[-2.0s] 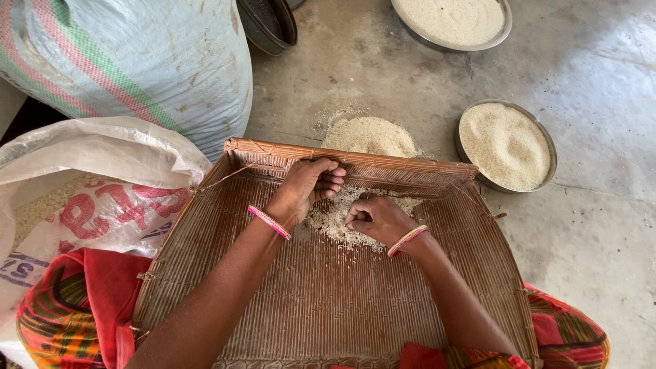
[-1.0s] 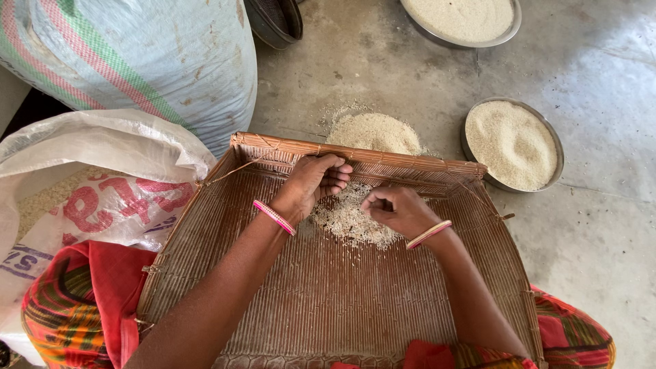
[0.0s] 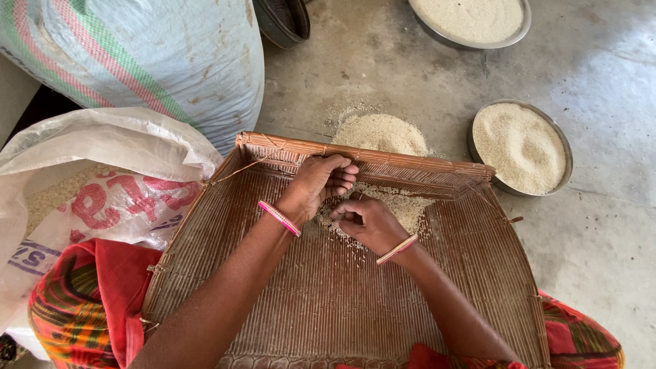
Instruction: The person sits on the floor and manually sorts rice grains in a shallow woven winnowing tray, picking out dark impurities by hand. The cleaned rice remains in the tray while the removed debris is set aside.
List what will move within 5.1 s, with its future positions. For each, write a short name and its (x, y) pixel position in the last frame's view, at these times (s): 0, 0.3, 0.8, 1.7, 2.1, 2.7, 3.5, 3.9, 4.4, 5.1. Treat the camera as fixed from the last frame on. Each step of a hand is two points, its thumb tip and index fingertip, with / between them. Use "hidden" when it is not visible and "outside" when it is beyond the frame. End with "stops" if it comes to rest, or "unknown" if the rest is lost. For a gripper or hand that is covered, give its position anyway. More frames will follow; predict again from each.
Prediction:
right hand: (337, 225)/(336, 222) (354, 205)/(350, 206) (344, 218)/(344, 218) (347, 227)/(348, 222) (373, 197)/(365, 200) (351, 203)/(350, 202) (352, 215)/(352, 212) (357, 201)/(359, 207) (356, 208)/(355, 207) (362, 193)/(364, 200)

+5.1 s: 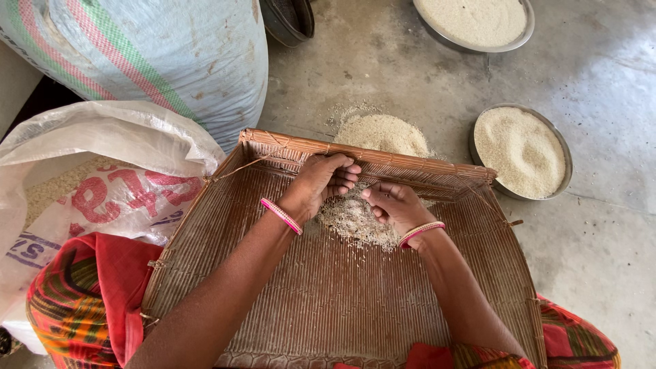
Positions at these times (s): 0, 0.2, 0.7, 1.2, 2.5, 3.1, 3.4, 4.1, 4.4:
left hand: (348, 159)/(356, 168) (348, 159)/(356, 169) (353, 176)/(364, 191) (353, 170)/(364, 183) (352, 158)/(361, 170) (353, 155)/(361, 168) (352, 155)/(360, 169) (349, 156)/(357, 170) (350, 159)/(358, 174)
right hand: (365, 194)/(366, 200) (370, 189)/(370, 198) (375, 190)/(374, 196) (381, 191)/(380, 191) (335, 222)/(333, 219) (355, 213)/(351, 220) (343, 245)/(344, 241) (339, 245)/(343, 242) (338, 248)/(344, 245)

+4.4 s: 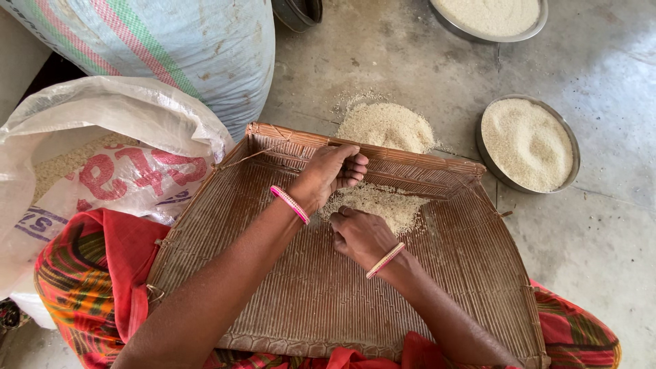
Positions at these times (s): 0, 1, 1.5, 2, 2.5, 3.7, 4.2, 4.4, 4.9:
left hand: (354, 148)/(362, 163) (350, 153)/(360, 164) (352, 153)/(362, 167) (365, 168)/(367, 182) (352, 153)/(361, 167) stops
right hand: (340, 238)/(346, 234) (345, 225)/(347, 218) (341, 232)/(345, 220) (365, 189)/(367, 181) (378, 201)/(376, 204) (369, 215)/(371, 214) (359, 227)/(363, 222) (364, 214)/(364, 217) (358, 224)/(360, 220)

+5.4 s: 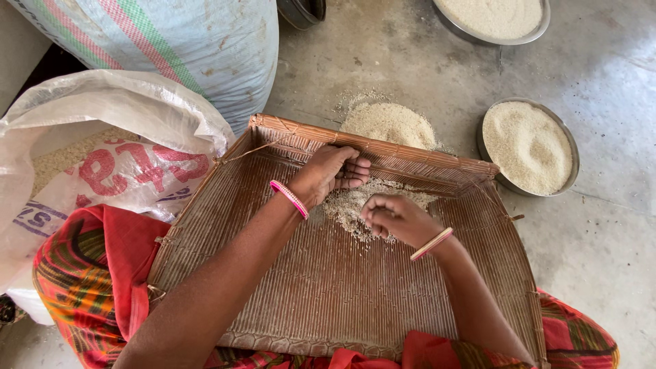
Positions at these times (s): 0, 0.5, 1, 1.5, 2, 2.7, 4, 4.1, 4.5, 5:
dark debris bits: hidden hidden hidden hidden (357, 193) (343, 177) (345, 183) stops
left hand: (356, 148)/(365, 163) (356, 150)/(365, 164) (356, 150)/(365, 164) (355, 150)/(364, 166) (369, 176)/(372, 189) (354, 155)/(365, 169) (356, 161)/(365, 174) stops
right hand: (370, 215)/(366, 222) (359, 235)/(362, 232) (356, 234)/(358, 232) (351, 244)/(355, 241) (366, 198)/(368, 187) (323, 236)/(324, 231) (372, 223)/(371, 227) (388, 205)/(383, 207) (388, 213)/(386, 210) (394, 200)/(398, 204)

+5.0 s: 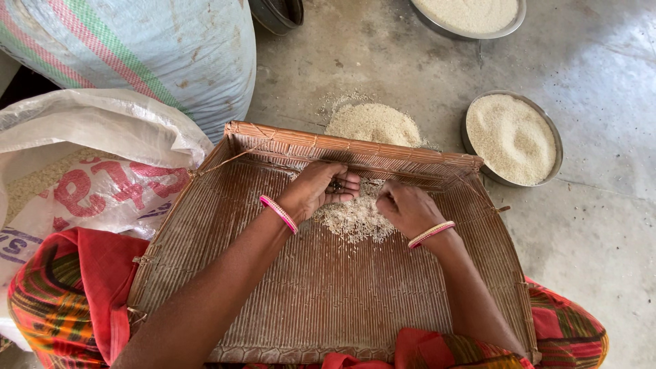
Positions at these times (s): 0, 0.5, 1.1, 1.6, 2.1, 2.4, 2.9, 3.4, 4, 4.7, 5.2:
right hand: (382, 200)/(386, 203) (371, 205)/(372, 205) (362, 235)/(367, 232) (356, 217)/(356, 211) (354, 220)/(353, 213) (353, 222)/(352, 211) (353, 222)/(351, 212) (355, 222)/(355, 216) (370, 207)/(373, 204) (364, 197)/(358, 188) (375, 199)/(370, 195)

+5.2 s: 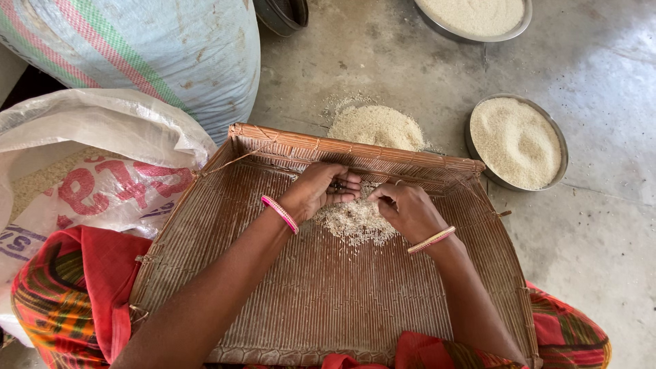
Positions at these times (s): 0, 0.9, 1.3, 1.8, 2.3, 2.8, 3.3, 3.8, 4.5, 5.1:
dark debris bits: (336, 186) (332, 181) (334, 181) (340, 194) (334, 185) (336, 188) (338, 193) (339, 191) (345, 197) (346, 199)
left hand: (345, 166)/(355, 178) (339, 161)/(350, 172) (341, 162)/(351, 174) (349, 173)/(358, 186) (342, 165)/(353, 177) (345, 168)/(354, 180) (346, 171)/(356, 184) (347, 171)/(356, 183) (353, 177)/(363, 191) (354, 179)/(363, 191)
right hand: (377, 200)/(371, 197) (357, 216)/(356, 214) (352, 221)/(353, 215) (361, 198)/(361, 190) (349, 236)/(352, 233) (365, 218)/(369, 220) (369, 213)/(370, 210) (369, 218)/(371, 216) (387, 197)/(383, 201) (394, 207)/(394, 205)

